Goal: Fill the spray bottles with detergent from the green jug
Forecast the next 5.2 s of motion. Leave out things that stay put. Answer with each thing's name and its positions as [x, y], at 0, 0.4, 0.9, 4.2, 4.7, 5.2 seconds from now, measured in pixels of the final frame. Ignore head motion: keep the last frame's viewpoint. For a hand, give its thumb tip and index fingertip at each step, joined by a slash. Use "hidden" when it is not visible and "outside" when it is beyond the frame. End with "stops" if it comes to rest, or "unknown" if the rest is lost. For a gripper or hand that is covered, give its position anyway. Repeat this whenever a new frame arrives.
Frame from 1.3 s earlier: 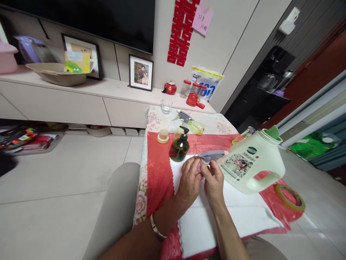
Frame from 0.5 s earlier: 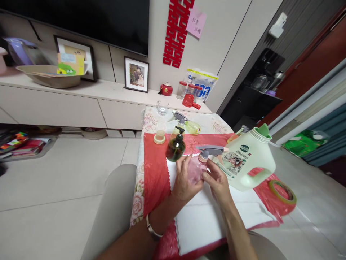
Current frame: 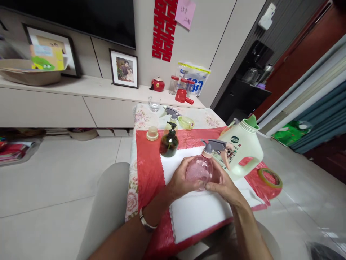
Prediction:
pink spray bottle: [200, 171] [211, 175] [309, 188] hidden hidden hidden
grey spray head with pale green trigger: [176, 116] [176, 116] [176, 116] [176, 116] [173, 114] [186, 106]
left hand: [204, 183]/[197, 157] [194, 171]/[196, 157] [197, 173]/[195, 166] [193, 179]/[195, 174] stops
right hand: [205, 185]/[203, 155] [212, 187]/[217, 159] [297, 193]/[322, 174] unknown

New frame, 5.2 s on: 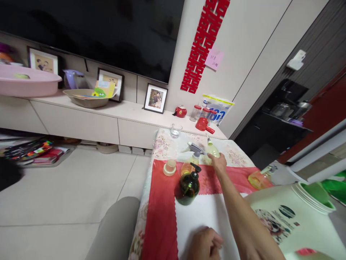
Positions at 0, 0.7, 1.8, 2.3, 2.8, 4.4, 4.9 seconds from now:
ribbed yellow bottle: [213, 152] [231, 251] outside outside outside outside outside
grey spray head with pale green trigger: [209, 139] [229, 195] [258, 227] [255, 221] [256, 214] [192, 215] [191, 212]
left hand: [217, 255]/[222, 245] outside/[228, 222] outside/[241, 259] outside outside/[241, 253] outside outside/[233, 238]
right hand: [209, 150]/[212, 149] outside/[237, 229] [251, 239]/[244, 218] [253, 238]/[244, 215] [254, 233]/[239, 211] [200, 220]/[200, 209] outside

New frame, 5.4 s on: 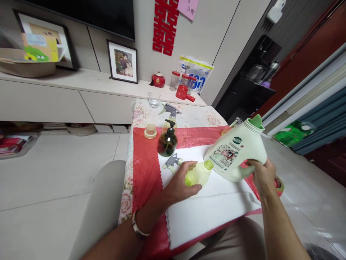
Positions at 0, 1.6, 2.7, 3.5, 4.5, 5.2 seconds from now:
ribbed yellow bottle: [198, 175] [195, 168] stops
pale green detergent jug: [238, 151] [250, 186] [245, 182] [245, 182] [249, 180] [249, 180]
left hand: [198, 188]/[197, 164] [196, 180]/[192, 160] stops
right hand: [252, 153]/[250, 154] [282, 178]/[272, 161] [284, 176]/[270, 157] [286, 171]/[271, 155] [286, 165]/[274, 152] [289, 164]/[276, 151]

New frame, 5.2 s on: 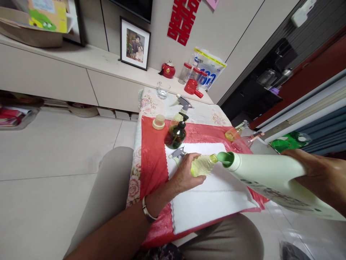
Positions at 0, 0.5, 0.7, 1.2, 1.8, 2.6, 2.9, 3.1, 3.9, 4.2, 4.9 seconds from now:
right hand: [294, 171]/[282, 158] [296, 173]/[283, 161] [298, 173]/[284, 161] [297, 171]/[284, 158] [299, 172]/[285, 158] [299, 171]/[285, 156] [301, 173]/[285, 159] [299, 172]/[283, 156] [302, 172]/[286, 157] [301, 171]/[286, 156] [299, 170]/[286, 155]

